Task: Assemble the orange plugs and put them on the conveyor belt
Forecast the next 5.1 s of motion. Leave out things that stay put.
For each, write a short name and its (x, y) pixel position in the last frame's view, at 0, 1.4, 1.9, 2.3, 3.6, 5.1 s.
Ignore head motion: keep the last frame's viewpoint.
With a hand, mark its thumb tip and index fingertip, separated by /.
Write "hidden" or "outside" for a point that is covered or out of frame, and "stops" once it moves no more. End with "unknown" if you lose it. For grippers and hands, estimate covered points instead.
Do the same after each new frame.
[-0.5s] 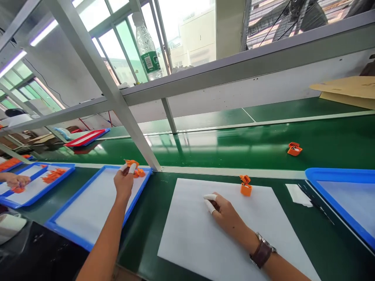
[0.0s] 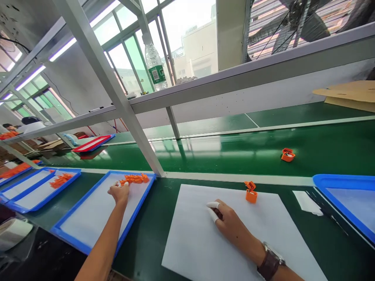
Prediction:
orange plug: (251, 194) (204, 196) (208, 201) (209, 204) (127, 185) (141, 182)
orange plug: (288, 155) (288, 155) (288, 155) (288, 155) (288, 155) (254, 197)
left hand: (129, 182)/(122, 181) (204, 200)/(205, 192) (206, 204)/(206, 195) (206, 209)/(209, 199) (136, 184)/(131, 183) (214, 210)/(213, 198)
right hand: (212, 211)/(205, 209) (213, 197)/(212, 197) (213, 204)/(211, 199) (213, 206)/(209, 200) (213, 202)/(213, 212) (228, 186)/(220, 195)

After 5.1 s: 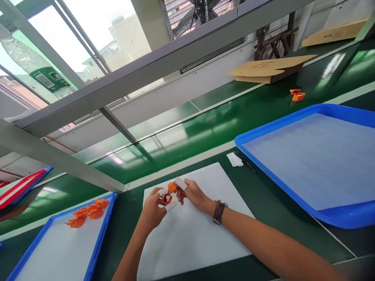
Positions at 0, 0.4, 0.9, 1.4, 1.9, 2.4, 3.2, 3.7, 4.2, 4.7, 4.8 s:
orange plug: (169, 193) (169, 196) (170, 202) (173, 200) (174, 202) (161, 194) hidden hidden (83, 220) stops
left hand: (174, 205)/(172, 194) (164, 200)/(165, 193) (166, 202)/(166, 197) (171, 207)/(169, 195) (171, 207)/(171, 195) (160, 197)/(162, 192) unknown
right hand: (176, 179)/(175, 190) (172, 199)/(169, 194) (172, 205)/(165, 203) (173, 202)/(168, 197) (174, 203)/(168, 200) (174, 187)/(173, 194) (172, 200)/(170, 199) (172, 197)/(172, 201) (177, 176)/(174, 182) (175, 180)/(176, 186) (175, 180)/(177, 187)

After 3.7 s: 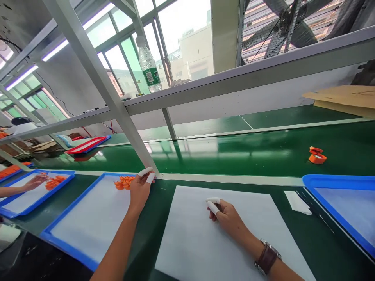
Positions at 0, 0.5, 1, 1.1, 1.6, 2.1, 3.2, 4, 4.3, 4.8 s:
orange plug: (317, 156) (317, 156) (317, 156) (317, 156) (317, 156) (317, 156) (210, 176) (207, 196) stops
left hand: (153, 175)/(150, 169) (230, 205)/(227, 203) (232, 211)/(221, 204) (233, 211)/(222, 205) (234, 212)/(227, 206) (233, 208)/(228, 207) (212, 180)/(216, 175) (207, 206)/(209, 194) (205, 208)/(209, 196) (206, 206)/(211, 199)
right hand: (209, 203)/(207, 206) (221, 185)/(214, 190) (216, 187)/(214, 194) (216, 188)/(215, 195) (216, 187)/(215, 194) (218, 184)/(215, 186) (212, 190)/(213, 170) (215, 206)/(210, 198) stops

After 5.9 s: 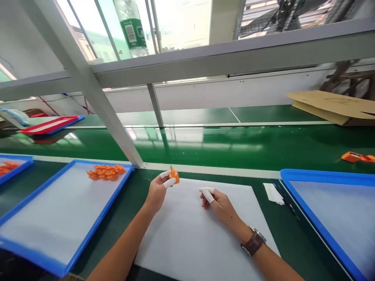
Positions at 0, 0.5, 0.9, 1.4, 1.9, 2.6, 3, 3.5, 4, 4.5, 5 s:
orange plug: (174, 176) (105, 182) (108, 180) (117, 178) stops
orange plug: (356, 158) (356, 158) (356, 158) (356, 158) (356, 158) (356, 158) (356, 158) (356, 158) (270, 141) (215, 173) (193, 199)
left hand: (175, 179)/(173, 173) (113, 182)/(105, 178) (116, 182)/(112, 177) (195, 188)/(199, 188) (206, 202)/(211, 205) (205, 202)/(206, 206) (204, 202)/(205, 206) (207, 202)/(209, 205) (210, 201)/(211, 208) (202, 179)/(201, 169) (191, 197)/(196, 189)
right hand: (204, 191)/(202, 199) (201, 199)/(196, 195) (201, 200)/(196, 196) (206, 189)/(201, 192) (207, 187)/(199, 186) (204, 188)/(198, 188) (203, 189)/(197, 188) (204, 187)/(197, 187) (255, 151)/(259, 144) (215, 176)/(209, 168) (200, 198)/(197, 190)

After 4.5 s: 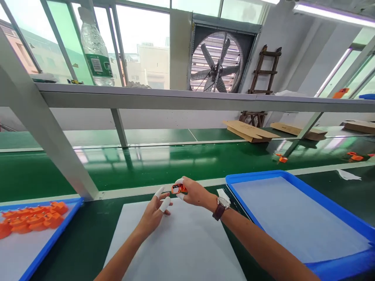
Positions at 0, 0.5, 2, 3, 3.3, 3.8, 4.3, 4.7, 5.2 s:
orange plug: (178, 188) (161, 217) (167, 214) (134, 201) (23, 224) (30, 230) (36, 235) stops
left hand: (169, 199)/(168, 188) (159, 222)/(164, 211) (164, 224)/(168, 214) (136, 203)/(132, 196) (40, 219)/(31, 218) (46, 227)/(29, 223) (180, 224)/(182, 227) (176, 230)/(171, 240) (175, 228)/(175, 232)
right hand: (181, 194)/(176, 186) (168, 220)/(165, 211) (172, 220)/(169, 217) (173, 214)/(172, 224) (172, 218)/(170, 224) (171, 221)/(167, 222) (178, 204)/(171, 209) (174, 212)/(170, 217) (174, 209)/(169, 215)

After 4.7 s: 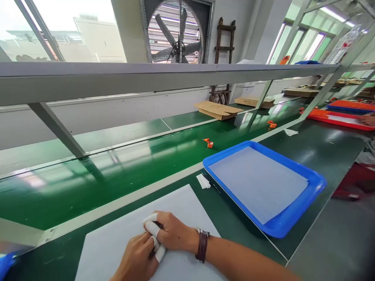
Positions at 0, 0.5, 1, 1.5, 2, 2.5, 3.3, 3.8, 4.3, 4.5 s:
orange plug: (209, 144) (209, 144) (209, 144) (209, 144) (179, 150) hidden hidden outside (99, 270) (101, 264)
left hand: (157, 243)/(152, 258) (155, 240)/(156, 245) (153, 239)/(151, 250) (155, 235)/(149, 249) (159, 230)/(153, 248) (134, 227)/(140, 215) (134, 249)/(135, 230) (142, 253)/(141, 229) (139, 254)/(143, 237) (140, 254)/(144, 238)
right hand: (148, 226)/(145, 233) (148, 223)/(144, 231) (150, 222)/(145, 227) (169, 179)/(169, 168) (180, 154)/(182, 148) (141, 232)/(125, 212) (147, 250)/(139, 234) (151, 236)/(147, 231) (151, 242)/(144, 240) (151, 243)/(144, 240)

